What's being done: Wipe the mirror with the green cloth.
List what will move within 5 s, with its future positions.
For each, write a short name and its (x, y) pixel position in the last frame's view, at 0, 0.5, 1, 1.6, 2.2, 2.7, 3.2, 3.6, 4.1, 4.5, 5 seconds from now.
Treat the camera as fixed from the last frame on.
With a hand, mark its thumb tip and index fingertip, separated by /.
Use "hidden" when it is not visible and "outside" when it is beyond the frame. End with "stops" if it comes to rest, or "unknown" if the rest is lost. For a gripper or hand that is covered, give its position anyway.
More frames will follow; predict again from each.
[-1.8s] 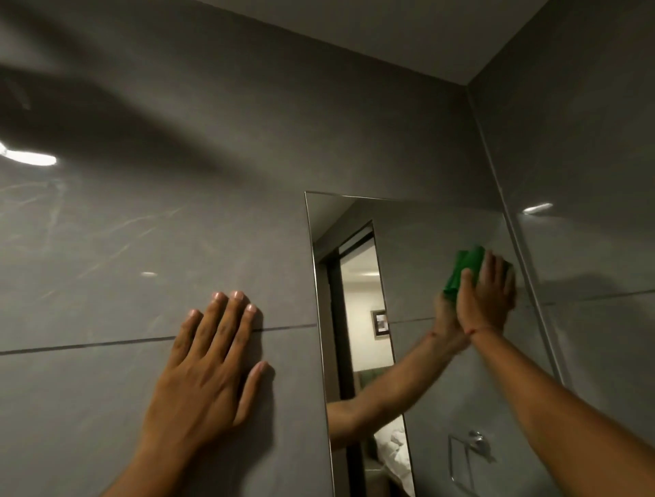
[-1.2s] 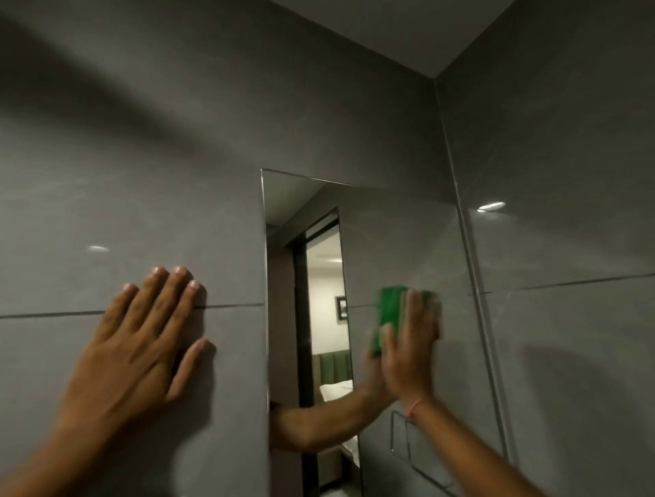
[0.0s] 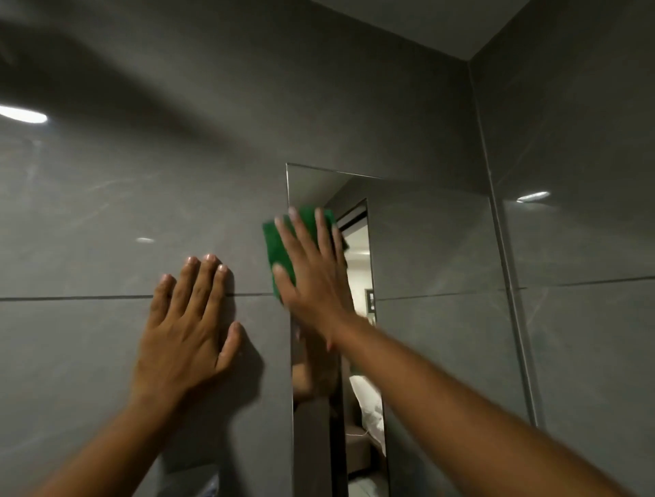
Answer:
green cloth: (301, 251) (337, 490) (398, 306) (446, 237) (298, 374) outside (508, 474) (458, 248) (324, 243) (317, 353) (452, 262)
left hand: (237, 321)/(212, 267) (244, 327)/(225, 269) (244, 325)/(224, 267) (242, 326)/(223, 269) (240, 328)/(228, 270) (245, 326)/(228, 267) (241, 327)/(226, 267) (291, 321)/(275, 276) (236, 331)/(225, 271) (243, 323)/(219, 271) (241, 326)/(221, 268)
right hand: (277, 265)/(284, 213) outside/(313, 459) (376, 313)/(407, 273) (447, 236)/(457, 211) (273, 396)/(268, 349) outside (503, 464)/(536, 445) (447, 245)/(471, 219) (339, 254)/(344, 210) (294, 394)/(289, 337) (440, 267)/(466, 243)

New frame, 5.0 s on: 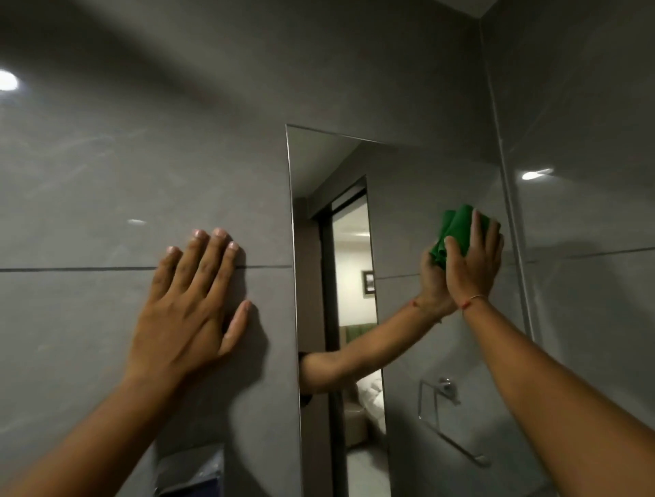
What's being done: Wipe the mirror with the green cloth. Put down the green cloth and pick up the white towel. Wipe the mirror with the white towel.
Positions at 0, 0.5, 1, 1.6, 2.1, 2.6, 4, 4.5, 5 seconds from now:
green cloth: (463, 235) (320, 267) (317, 301) outside hidden hidden hidden hidden hidden
left hand: (243, 300)/(218, 239) (278, 274)/(249, 250) (294, 298)/(278, 285) unknown
right hand: (451, 240)/(478, 215) (318, 272)/(335, 222) (320, 307)/(351, 261) outside unknown

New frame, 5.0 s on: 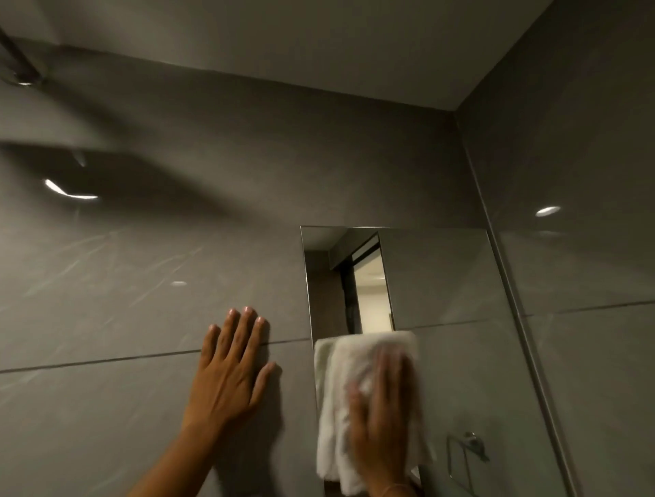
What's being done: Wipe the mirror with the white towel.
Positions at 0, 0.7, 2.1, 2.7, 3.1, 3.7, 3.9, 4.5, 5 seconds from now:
white towel: hidden (370, 292) outside (457, 300) (329, 353) (353, 385) (319, 292) (463, 384) (353, 293)

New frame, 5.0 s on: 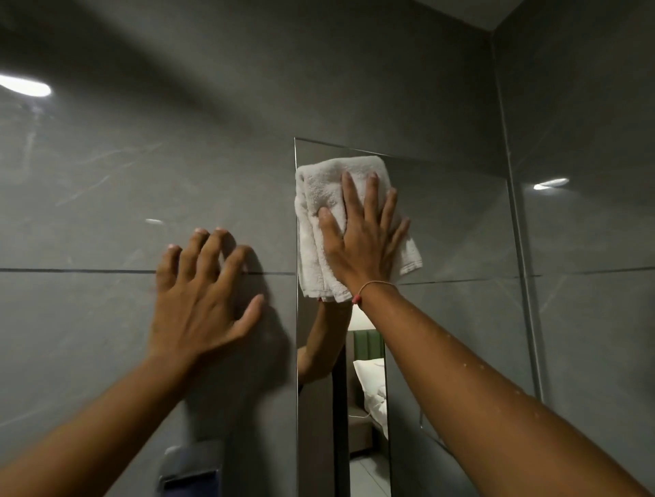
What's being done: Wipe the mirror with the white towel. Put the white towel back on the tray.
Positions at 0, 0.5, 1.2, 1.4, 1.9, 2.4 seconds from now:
white towel: (350, 227) (377, 270) outside hidden hidden hidden
left hand: (265, 290)/(233, 252) (368, 281)/(340, 274) outside unknown
right hand: (328, 212)/(350, 175) (383, 268)/(418, 260) outside outside unknown

